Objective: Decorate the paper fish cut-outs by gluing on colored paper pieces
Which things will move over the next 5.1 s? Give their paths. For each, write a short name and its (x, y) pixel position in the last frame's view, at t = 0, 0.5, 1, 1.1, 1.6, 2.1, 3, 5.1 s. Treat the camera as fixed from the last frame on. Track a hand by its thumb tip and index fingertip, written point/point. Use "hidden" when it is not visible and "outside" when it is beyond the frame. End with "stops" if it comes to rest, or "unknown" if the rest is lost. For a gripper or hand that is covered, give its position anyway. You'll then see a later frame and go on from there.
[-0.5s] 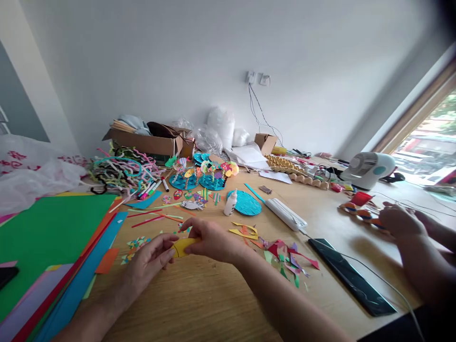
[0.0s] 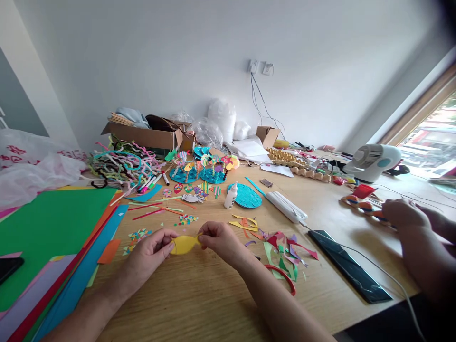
left hand: (176, 245)/(180, 240) (173, 245)/(178, 239) (174, 247)/(180, 242) (175, 249)/(181, 244) (174, 248)/(180, 250) (170, 256)/(184, 263) (168, 255)/(181, 262) (170, 295)/(180, 298)
right hand: (201, 240)/(198, 241) (205, 239)/(201, 241) (204, 243)/(196, 238) (204, 244)/(197, 239) (205, 243)/(197, 241) (197, 244)/(189, 245) (194, 254)/(188, 257) (230, 247)/(229, 253)

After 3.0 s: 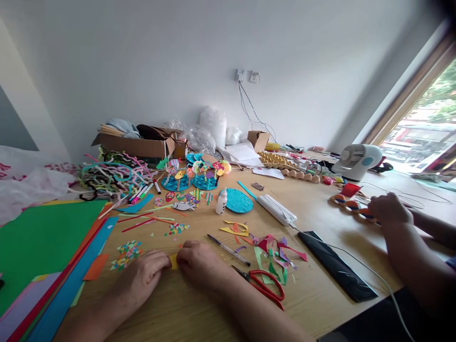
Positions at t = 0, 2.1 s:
left hand: (157, 266)/(170, 273) (155, 308)/(166, 311)
right hand: (183, 263)/(178, 267) (216, 254)/(214, 261)

